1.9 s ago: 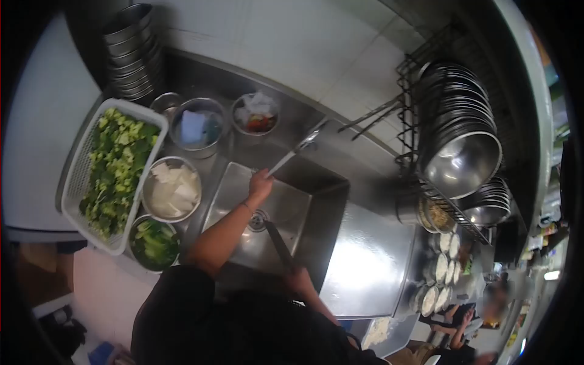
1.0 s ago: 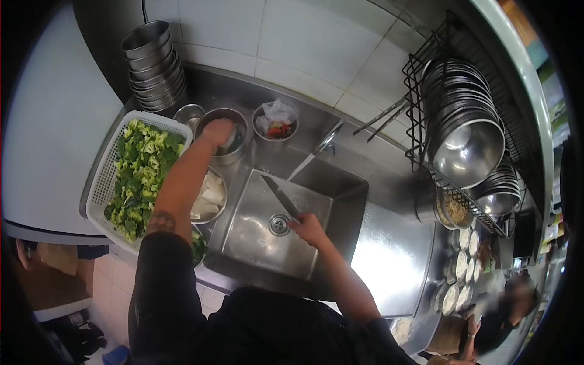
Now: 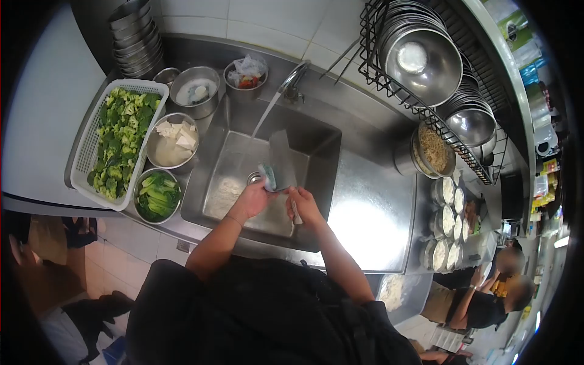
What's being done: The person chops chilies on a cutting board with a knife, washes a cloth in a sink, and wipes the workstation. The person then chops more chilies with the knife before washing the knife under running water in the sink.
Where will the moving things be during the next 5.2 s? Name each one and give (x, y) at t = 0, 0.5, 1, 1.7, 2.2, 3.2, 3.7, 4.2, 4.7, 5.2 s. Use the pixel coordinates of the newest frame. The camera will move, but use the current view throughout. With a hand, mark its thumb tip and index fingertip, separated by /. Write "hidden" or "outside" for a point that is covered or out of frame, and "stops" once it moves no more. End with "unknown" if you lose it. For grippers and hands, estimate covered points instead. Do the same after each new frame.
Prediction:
steel cleaver: (284, 164) (284, 172) (271, 179) (279, 192) (270, 161) (254, 140) (259, 127) (273, 146) (266, 141) (258, 128)
blue sponge: (267, 177) (242, 142) (252, 169) (240, 165) (266, 172) (223, 100) (198, 88) stops
left hand: (264, 172)/(275, 171) (244, 134)/(247, 135) (260, 163)/(257, 166) (243, 154)/(242, 156) (265, 160)/(268, 162) (228, 94)/(221, 91) (262, 131)/(258, 131) (263, 119)/(259, 122) (249, 94)/(250, 105) (232, 86)/(238, 95)
right hand: (291, 185)/(285, 191) (293, 200)/(295, 204) (280, 200)/(281, 190) (286, 210)/(290, 206) (278, 181)/(274, 186) (266, 145)/(257, 151) (256, 156)/(263, 152) (273, 173)/(282, 171) (259, 158)/(258, 159) (257, 155)/(254, 156)

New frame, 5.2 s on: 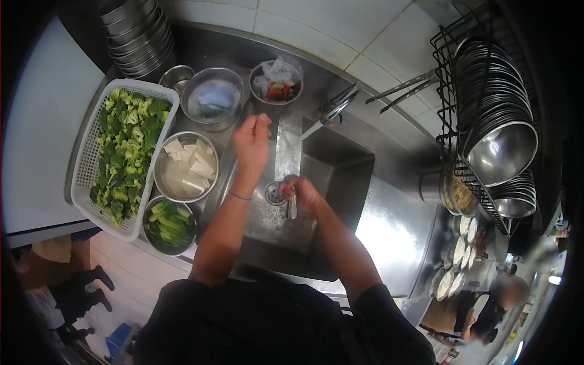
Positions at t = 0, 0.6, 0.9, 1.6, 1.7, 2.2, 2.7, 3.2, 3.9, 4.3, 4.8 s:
steel cleaver: (288, 153) (314, 162) (295, 173) (283, 143) (289, 141) (301, 195) (319, 235) (344, 240) (267, 315) (175, 348) outside
left hand: (264, 111)/(271, 121) (302, 127)/(298, 126) (305, 122)/(301, 121) (344, 126)/(342, 128) (343, 117)/(343, 120) (326, 146)/(327, 141) (299, 216)/(301, 208) (333, 267)/(329, 266) (223, 340)/(235, 337) outside/(150, 363) outside
right hand: (285, 186)/(282, 185) (310, 187)/(318, 189) (296, 194)/(300, 201) (282, 190)/(280, 189) (285, 186)/(284, 185) (308, 221)/(315, 230) (331, 246)/(327, 257) (357, 260)/(347, 266) (289, 299)/(293, 296) (196, 332)/(210, 326) outside

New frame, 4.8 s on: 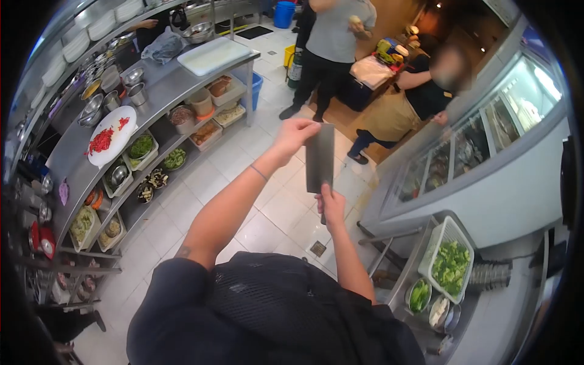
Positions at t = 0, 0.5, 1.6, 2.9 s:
steel cleaver: (320, 161) (274, 81) (191, 69) (168, 91)
purple cloth: (64, 192) (64, 192) (64, 192) (84, 230)
left hand: (318, 123)/(321, 128) (268, 155)/(269, 156) (153, 186)/(151, 187) (78, 224)/(78, 221)
right hand: (325, 182)/(317, 197) (279, 99)/(276, 115) (194, 81)/(198, 89) (165, 103)/(166, 110)

